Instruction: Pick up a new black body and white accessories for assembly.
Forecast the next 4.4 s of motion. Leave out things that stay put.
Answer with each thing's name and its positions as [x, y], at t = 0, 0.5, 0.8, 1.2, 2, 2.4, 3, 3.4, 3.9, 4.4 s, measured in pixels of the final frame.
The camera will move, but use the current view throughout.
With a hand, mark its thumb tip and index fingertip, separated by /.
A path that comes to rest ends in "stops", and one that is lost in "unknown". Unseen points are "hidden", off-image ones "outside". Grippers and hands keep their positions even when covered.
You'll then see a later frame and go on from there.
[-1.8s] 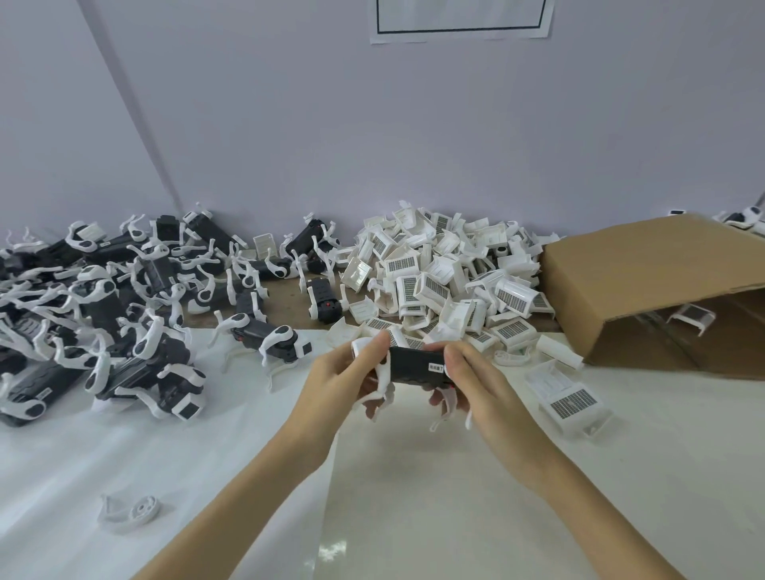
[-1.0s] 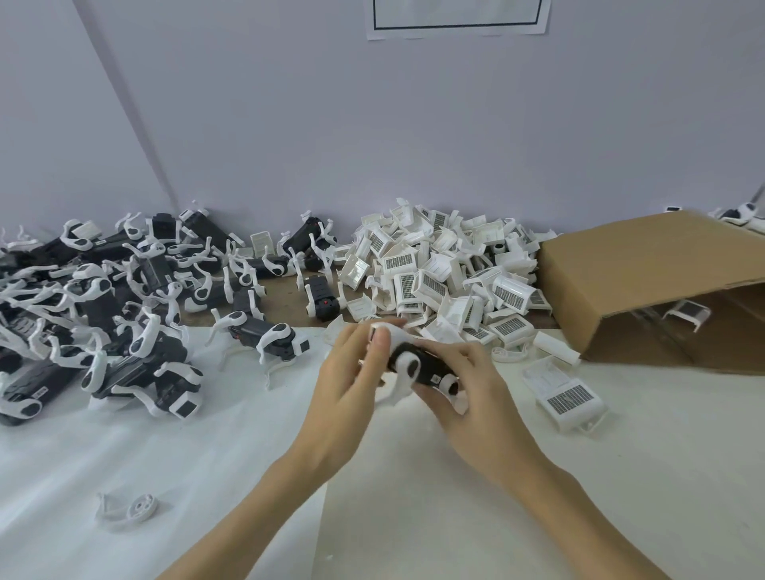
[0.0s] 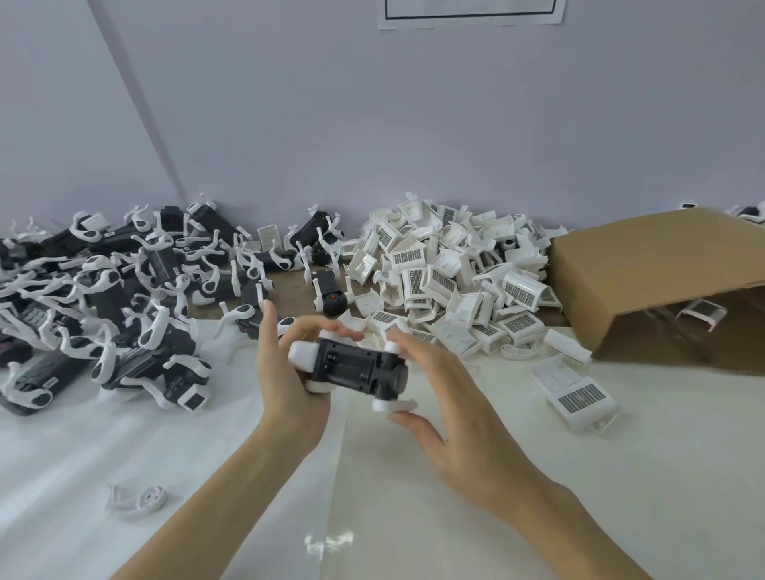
black and white robot dog toy: [353, 366] [354, 353] [369, 366] [384, 375] [402, 388] [414, 381] [410, 375] [417, 374] stops
white cover with grid pattern: hidden [463, 378] [452, 362] [466, 332] [425, 361] [418, 369] [410, 362] [419, 365] stops
left hand: [279, 298]/[336, 332] [338, 305]/[325, 326] [352, 320]/[346, 344] [364, 326]/[361, 355] [351, 318]/[381, 349] [427, 384]/[408, 344] [412, 362]/[400, 344] [412, 389]/[416, 344] [412, 389]/[414, 350] [412, 385]/[417, 352]
right hand: [392, 406]/[396, 332] [456, 397]/[463, 359] [441, 384]/[462, 357] [469, 352]/[466, 323] [425, 366]/[422, 340] [434, 363]/[415, 355] [416, 395]/[414, 345] [416, 394]/[424, 348] [418, 396]/[419, 347] [424, 397]/[429, 329]

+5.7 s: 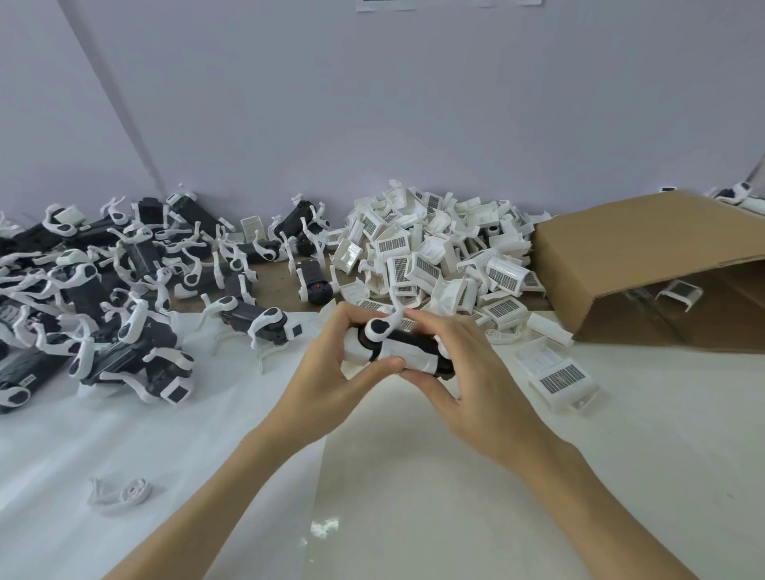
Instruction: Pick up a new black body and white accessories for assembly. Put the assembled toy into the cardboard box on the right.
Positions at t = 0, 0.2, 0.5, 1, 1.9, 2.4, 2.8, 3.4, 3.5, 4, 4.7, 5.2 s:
black and white robot dog toy: [403, 348] [403, 347] [401, 351] [403, 352] [419, 353] [406, 332] [398, 342] [464, 277] [555, 195] [738, 169] stops
white cover with grid pattern: [406, 355] [406, 351] [405, 357] [410, 350] [410, 336] [410, 329] [400, 344] hidden hidden hidden hidden hidden
black and white robot dog toy: [314, 281] [314, 281] [314, 281] [314, 281] [314, 281] [314, 281] [314, 281] [314, 281] [314, 281] [314, 281] [329, 273] [430, 355]
left hand: [398, 353]/[383, 324] [397, 349]/[383, 322] [401, 357]/[388, 323] [397, 329]/[391, 324] [420, 353]/[416, 324] [357, 297]/[386, 299] [386, 355]/[375, 301] [326, 298]/[352, 296] [336, 303]/[351, 308] [344, 342]/[331, 325] [357, 267]/[336, 254] [406, 353]/[395, 322]
right hand: [405, 366]/[412, 312] [402, 363]/[416, 312] [404, 365]/[416, 309] [409, 372]/[411, 321] [415, 372]/[402, 330] [423, 340]/[435, 301] [417, 369]/[424, 305] [492, 258]/[460, 287] [606, 204]/[538, 217] [491, 309]/[461, 320] [481, 318]/[457, 328] [464, 311]/[428, 327]

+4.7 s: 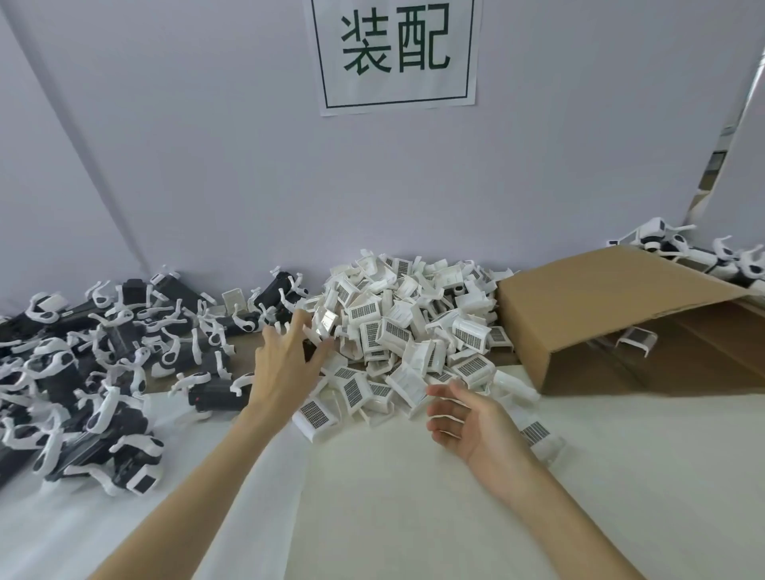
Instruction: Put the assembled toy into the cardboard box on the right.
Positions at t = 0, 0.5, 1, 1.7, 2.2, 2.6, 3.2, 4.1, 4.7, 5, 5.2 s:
black and white robot dog toy: [301, 344] [390, 425] [391, 408] [378, 415] [379, 414] [368, 403] [391, 401] [374, 409] [376, 408] [392, 412] [389, 433]
left hand: [327, 337]/[307, 326] [366, 426]/[355, 395] [366, 402]/[350, 375] [324, 369]/[367, 391] [355, 389]/[364, 402] [339, 381]/[377, 400] [366, 400]/[386, 392] [361, 417]/[359, 383] [372, 441]/[355, 381] [419, 433]/[375, 364] [398, 416]/[403, 405]
right hand: [445, 381]/[424, 393] [423, 377]/[394, 394] [417, 391]/[402, 387] [396, 445]/[393, 376] [409, 398]/[401, 394] [435, 377]/[395, 375] [387, 427]/[393, 388] [391, 443]/[390, 397] [396, 434]/[402, 374] [393, 436]/[397, 382] [400, 449]/[377, 424]

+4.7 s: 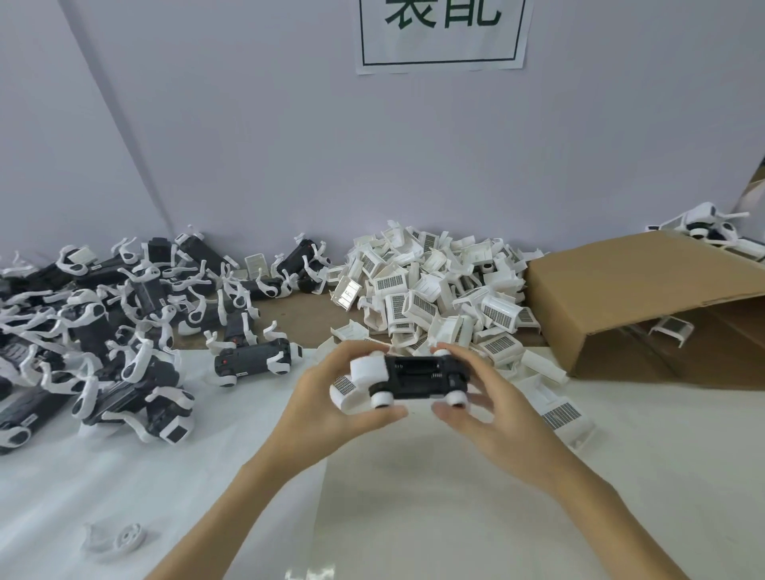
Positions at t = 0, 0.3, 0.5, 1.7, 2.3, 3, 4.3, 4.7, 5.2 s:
black and white robot dog toy: [412, 377] [429, 381] [425, 402] [384, 388] [384, 377] [408, 383] [380, 378] [399, 392] [406, 401]
white cover with grid pattern: hidden hidden hidden hidden hidden hidden [457, 369] [467, 374] [418, 381]
left hand: [405, 409]/[388, 349] [458, 403]/[413, 333] [440, 385]/[441, 375] [340, 334]/[375, 357] [352, 338]/[366, 328] [387, 356]/[381, 321] [377, 358]/[369, 362] [394, 369]/[383, 376] [385, 359]/[386, 373]
right hand: [429, 404]/[435, 345] [423, 407]/[429, 353] [428, 419]/[406, 393] [406, 421]/[421, 344] [411, 415]/[436, 324] [439, 376]/[423, 370] [452, 381]/[467, 377] [477, 368]/[473, 355] [429, 389]/[420, 367]

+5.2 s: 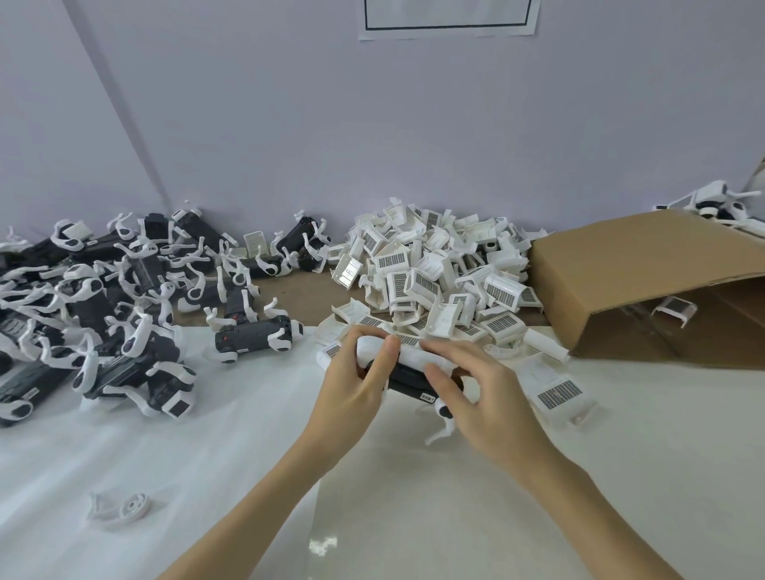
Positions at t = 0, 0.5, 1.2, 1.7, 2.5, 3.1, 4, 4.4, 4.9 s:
black and white robot dog toy: [409, 377] [401, 373] [420, 367] [415, 358] [426, 385] [413, 369] [443, 372] [421, 357] [414, 362]
white cover with grid pattern: [421, 358] [404, 361] [424, 357] [420, 362] [429, 376] [415, 359] [422, 351] [426, 347] [419, 357]
left hand: [388, 335]/[389, 349] [392, 330]/[388, 323] [418, 378]/[418, 347] [408, 357]/[392, 337] [425, 399]/[421, 350] [412, 374]/[404, 352] [460, 392]/[443, 343] [375, 322]/[395, 328] [391, 346]/[394, 328]
right hand: [432, 365]/[423, 344] [411, 388]/[407, 336] [444, 353]/[424, 332] [420, 380]/[429, 338] [448, 350]/[430, 347] [418, 389]/[420, 346] [454, 394]/[422, 343] [431, 363]/[428, 342] [432, 360]/[427, 341]

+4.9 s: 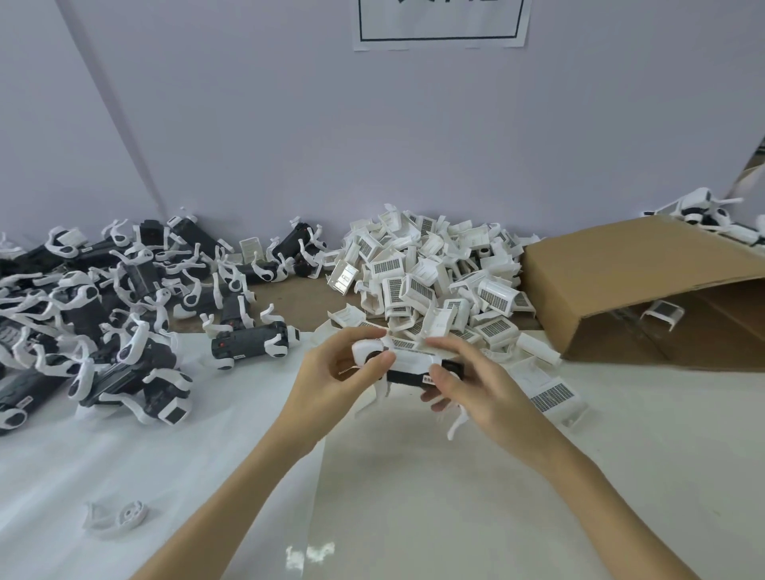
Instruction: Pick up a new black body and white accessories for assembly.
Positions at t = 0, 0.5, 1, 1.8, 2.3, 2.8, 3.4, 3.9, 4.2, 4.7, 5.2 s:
black and white robot dog toy: [410, 366] [677, 203] hidden hidden hidden hidden hidden hidden hidden hidden hidden
black and white robot dog toy: [251, 342] [251, 342] [275, 336] [423, 357] [414, 354] [424, 368] [414, 364] [416, 363] [411, 370] [419, 359] [412, 341]
left hand: [387, 351]/[390, 333] [298, 345]/[285, 318] [290, 348]/[287, 336] [404, 363]/[378, 307] [392, 353]/[396, 345] [374, 356]/[406, 330] [387, 340]/[393, 331] [415, 398]/[401, 334] [408, 402]/[396, 341] [423, 394]/[413, 339] [393, 367]/[405, 333]
right hand: [427, 364]/[423, 345] [615, 235]/[547, 251] [477, 339]/[453, 342] [441, 348]/[434, 336] [446, 346]/[434, 338] [459, 336]/[452, 352] [438, 365]/[432, 338] [433, 392]/[439, 314] [428, 403]/[429, 328] [416, 384]/[440, 322] [418, 382]/[418, 343]

